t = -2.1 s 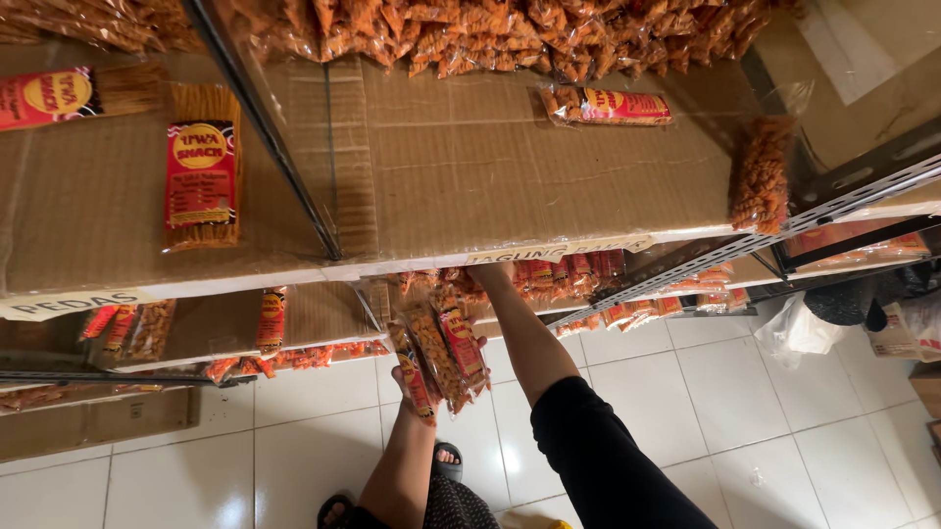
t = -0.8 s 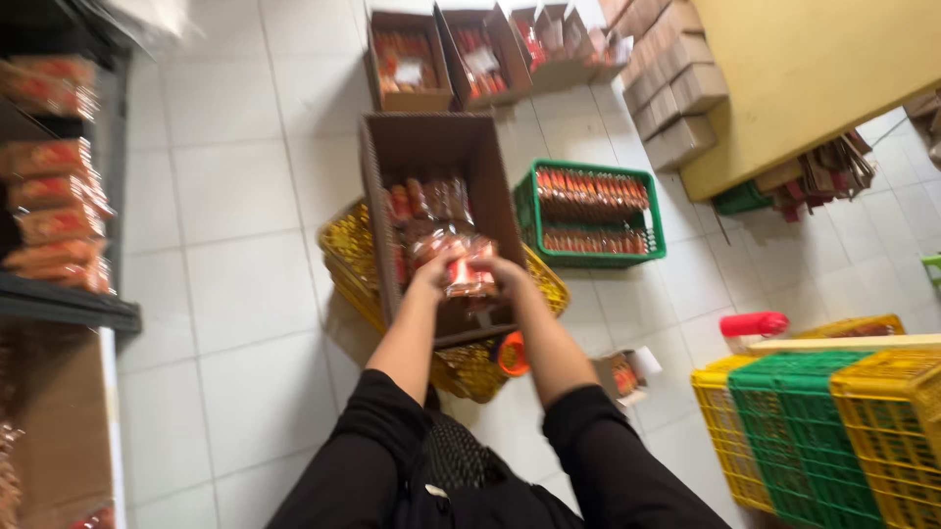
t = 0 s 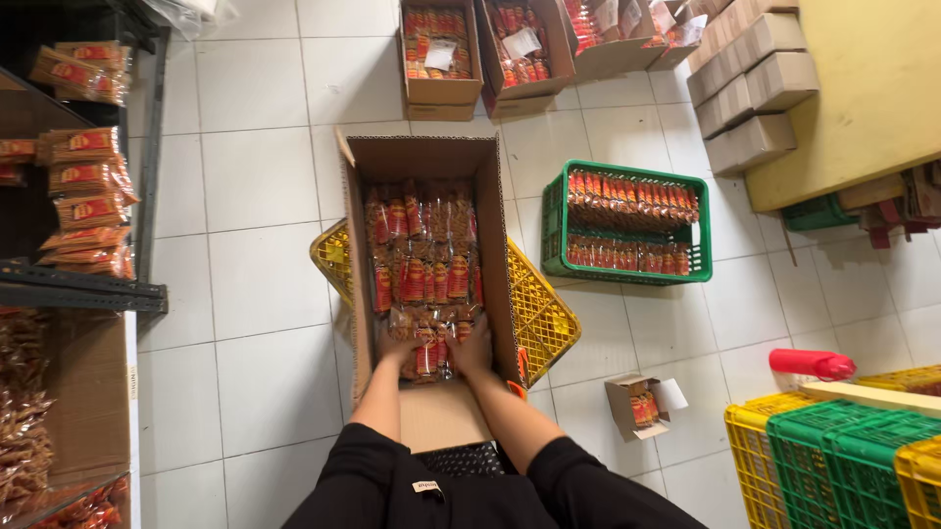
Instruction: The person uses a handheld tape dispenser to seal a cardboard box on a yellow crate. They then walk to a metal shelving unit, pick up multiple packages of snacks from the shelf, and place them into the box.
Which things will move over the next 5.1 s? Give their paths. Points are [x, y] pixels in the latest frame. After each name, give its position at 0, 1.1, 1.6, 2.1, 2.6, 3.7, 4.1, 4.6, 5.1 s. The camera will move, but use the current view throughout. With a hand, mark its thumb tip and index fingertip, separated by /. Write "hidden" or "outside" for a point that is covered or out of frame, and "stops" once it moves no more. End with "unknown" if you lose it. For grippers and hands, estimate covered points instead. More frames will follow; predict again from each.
left hand: [428, 335]/[400, 316] outside outside outside outside outside outside outside outside
right hand: [446, 333]/[485, 310] [11, 428]/[7, 404] outside outside outside outside outside outside outside

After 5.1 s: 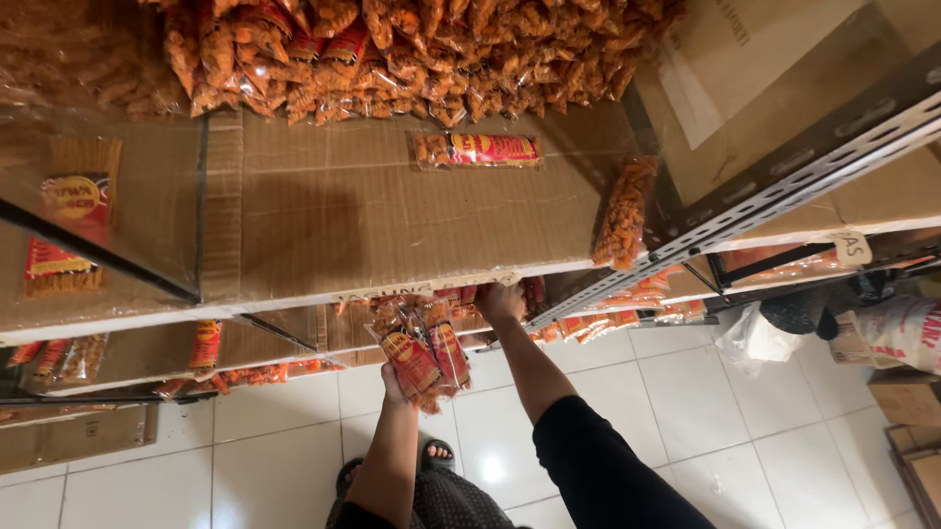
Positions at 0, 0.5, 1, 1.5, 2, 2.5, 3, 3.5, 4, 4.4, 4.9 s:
bunch of red-labelled snack packets: [422, 351] [439, 376] outside outside outside outside outside hidden hidden hidden hidden
left hand: [387, 361]/[417, 332] [411, 369]/[441, 342] outside outside outside outside outside [429, 367]/[435, 363] [420, 346]/[428, 345] [411, 337]/[410, 327] [390, 332]/[394, 326]
right hand: [477, 290]/[497, 268] [515, 362]/[528, 319] outside outside outside outside outside [474, 332]/[489, 321] [468, 288]/[493, 286] [431, 306]/[464, 285] [394, 338]/[426, 308]

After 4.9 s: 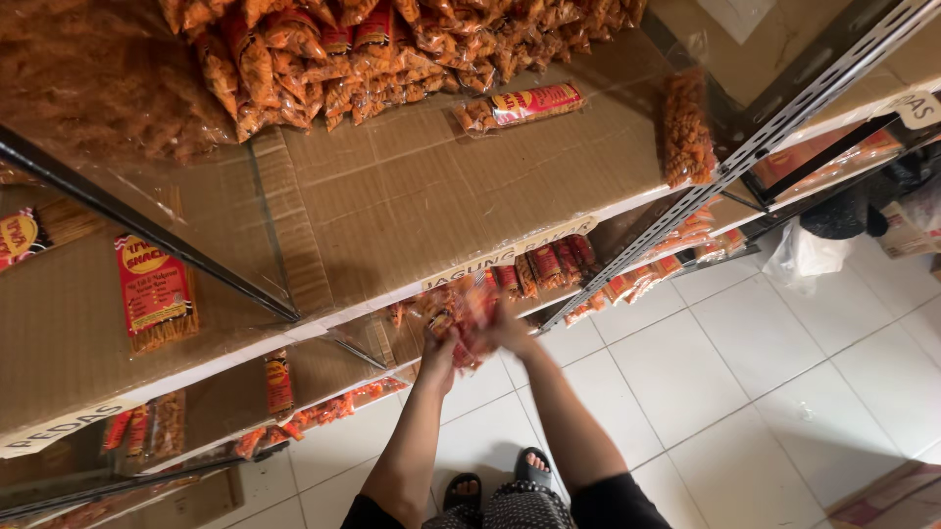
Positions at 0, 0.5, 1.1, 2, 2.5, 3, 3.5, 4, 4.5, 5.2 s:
bunch of red-labelled snack packets: [459, 326] [431, 361] [442, 338] [429, 360] [442, 361] [441, 376] [453, 384] [442, 388] [484, 297] [488, 285]
left hand: [453, 327]/[453, 321] [417, 353]/[431, 342] [435, 337]/[457, 327] [397, 361]/[428, 327] [405, 373]/[426, 322] [392, 394]/[415, 337] [403, 399]/[442, 342] [399, 402]/[431, 350] [473, 274]/[452, 268] [364, 407]/[331, 390]
right hand: [457, 333]/[479, 297] [431, 277]/[439, 262] [436, 371]/[461, 313] [495, 305]/[500, 274] [463, 354]/[466, 315] [468, 297]/[476, 286] [538, 326]/[540, 314] [488, 304]/[494, 276] [496, 280]/[514, 248] [431, 389]/[424, 349]

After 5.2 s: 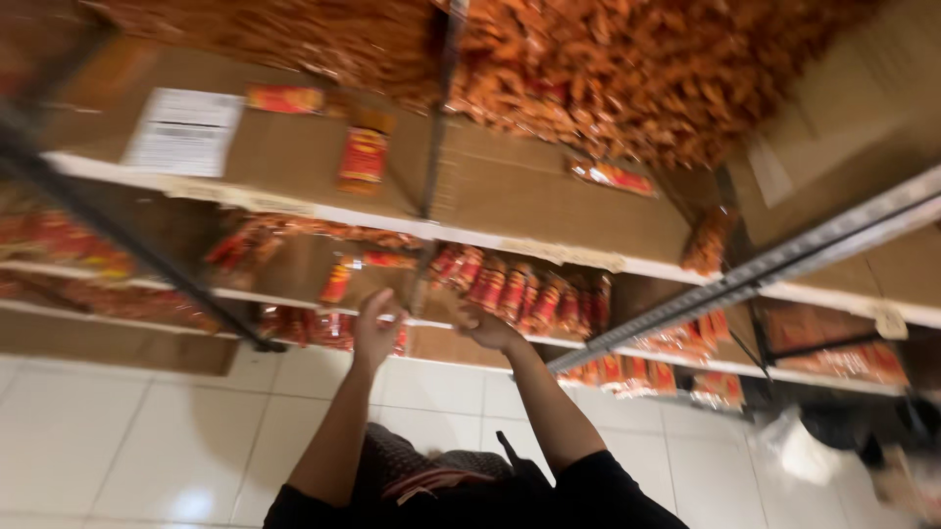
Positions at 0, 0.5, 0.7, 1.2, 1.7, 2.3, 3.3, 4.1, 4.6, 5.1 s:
snack packet with red and yellow label: [612, 176] [612, 176] [612, 176] [612, 176] [612, 176] [612, 176] [618, 217] [617, 205] stops
clear packet of orange snacks: [707, 241] [707, 241] [707, 241] [707, 241] [707, 241] [707, 241] [708, 207] [671, 212] [671, 212] hidden
handful of orange snack packets: hidden hidden hidden hidden hidden hidden hidden hidden outside [715, 137]
left hand: [405, 313]/[391, 289] [160, 234]/[148, 214] [128, 219]/[118, 197] [126, 196]/[107, 169] [158, 195]/[115, 164] [197, 194]/[178, 167] [610, 194]/[627, 204] [627, 70]/[636, 24] [645, 155]/[643, 121] [597, 128]/[588, 81]
right hand: [451, 330]/[457, 306] [252, 266]/[255, 217] [241, 214]/[249, 174] [278, 210]/[270, 180] [270, 202]/[273, 182] [300, 226]/[306, 203] [697, 221]/[712, 202] outside [783, 50]/[808, 28] [644, 151]/[666, 104]

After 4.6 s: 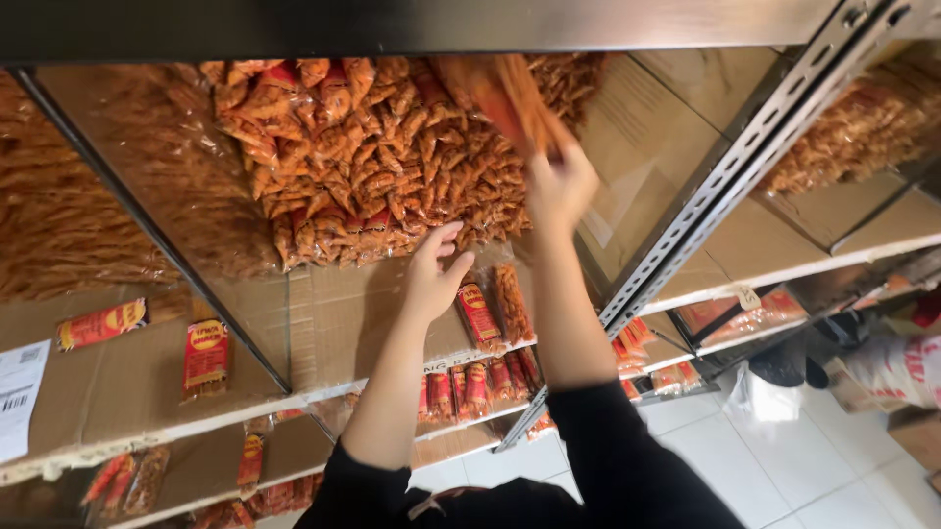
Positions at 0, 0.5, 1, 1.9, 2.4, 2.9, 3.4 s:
handful of orange snack packets: [507, 100] [460, 291] hidden hidden [421, 308] stops
handful of orange snack packets: hidden hidden [342, 93] [386, 282] [346, 347] [361, 304] [404, 324]
left hand: [470, 258]/[457, 228] [412, 256]/[388, 217] [374, 161]/[341, 106] [442, 303]/[421, 281] [418, 360]/[399, 306] [346, 280]/[311, 254] [397, 256]/[377, 221]
right hand: [533, 146]/[545, 123] [455, 269]/[450, 230] [347, 34]/[351, 17] [450, 279]/[443, 273] [324, 359]/[307, 343] [362, 337]/[376, 261] [426, 179]/[428, 154]

